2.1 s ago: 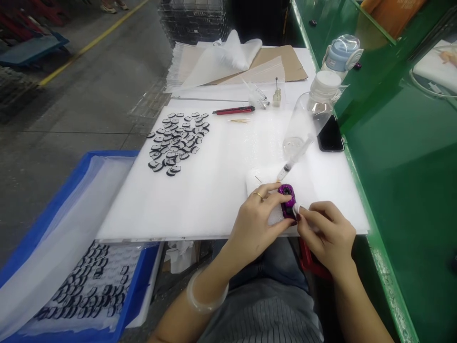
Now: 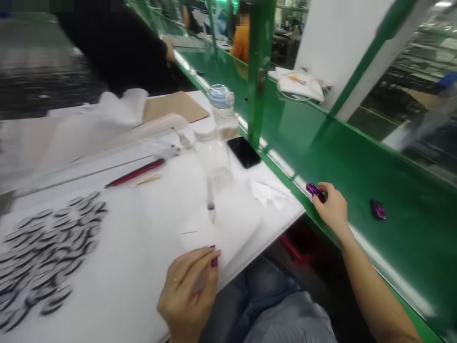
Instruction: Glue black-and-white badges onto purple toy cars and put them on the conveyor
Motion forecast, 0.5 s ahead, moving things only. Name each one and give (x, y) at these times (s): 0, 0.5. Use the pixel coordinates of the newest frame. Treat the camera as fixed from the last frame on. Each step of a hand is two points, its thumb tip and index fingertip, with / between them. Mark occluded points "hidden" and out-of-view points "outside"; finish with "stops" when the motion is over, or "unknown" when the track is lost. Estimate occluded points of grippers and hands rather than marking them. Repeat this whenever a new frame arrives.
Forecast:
purple toy car: (316, 192) (339, 206)
purple toy car: (378, 210) (374, 200)
right hand: (315, 198)/(317, 187) (366, 201)/(377, 192)

